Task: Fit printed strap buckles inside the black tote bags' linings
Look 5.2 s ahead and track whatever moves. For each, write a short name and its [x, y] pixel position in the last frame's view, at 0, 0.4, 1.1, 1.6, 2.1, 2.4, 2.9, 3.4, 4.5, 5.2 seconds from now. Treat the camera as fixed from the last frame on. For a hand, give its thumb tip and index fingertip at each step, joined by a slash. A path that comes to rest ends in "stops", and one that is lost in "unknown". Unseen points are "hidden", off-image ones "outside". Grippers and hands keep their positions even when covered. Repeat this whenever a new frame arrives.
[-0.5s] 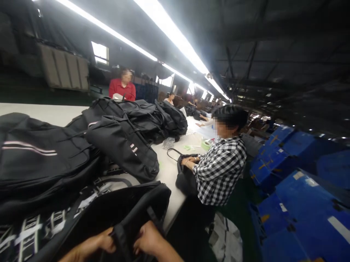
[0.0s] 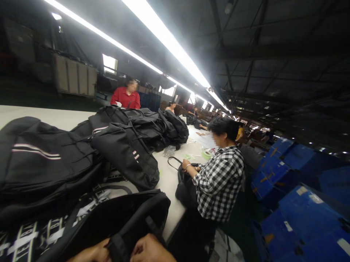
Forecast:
black tote bag with patterned lining: [112, 231] [109, 236] [108, 239] outside outside outside outside outside outside outside
right hand: outside outside/[126, 261] outside/[127, 261] [143, 250]/[142, 252] outside/[176, 261] outside outside outside [129, 257]/outside [131, 257]/outside

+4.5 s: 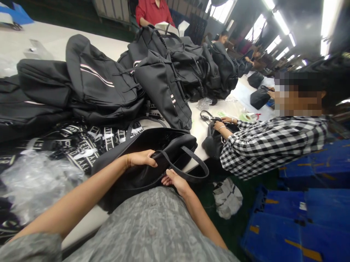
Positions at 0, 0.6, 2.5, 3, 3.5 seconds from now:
black tote bag with patterned lining: [145, 164] [145, 165] [143, 170] [161, 156] [150, 175]
right hand: [166, 169]/[164, 177] [167, 169]/[165, 178] [203, 143]/[201, 143] [198, 144]/[198, 145] [199, 149]/[199, 154]

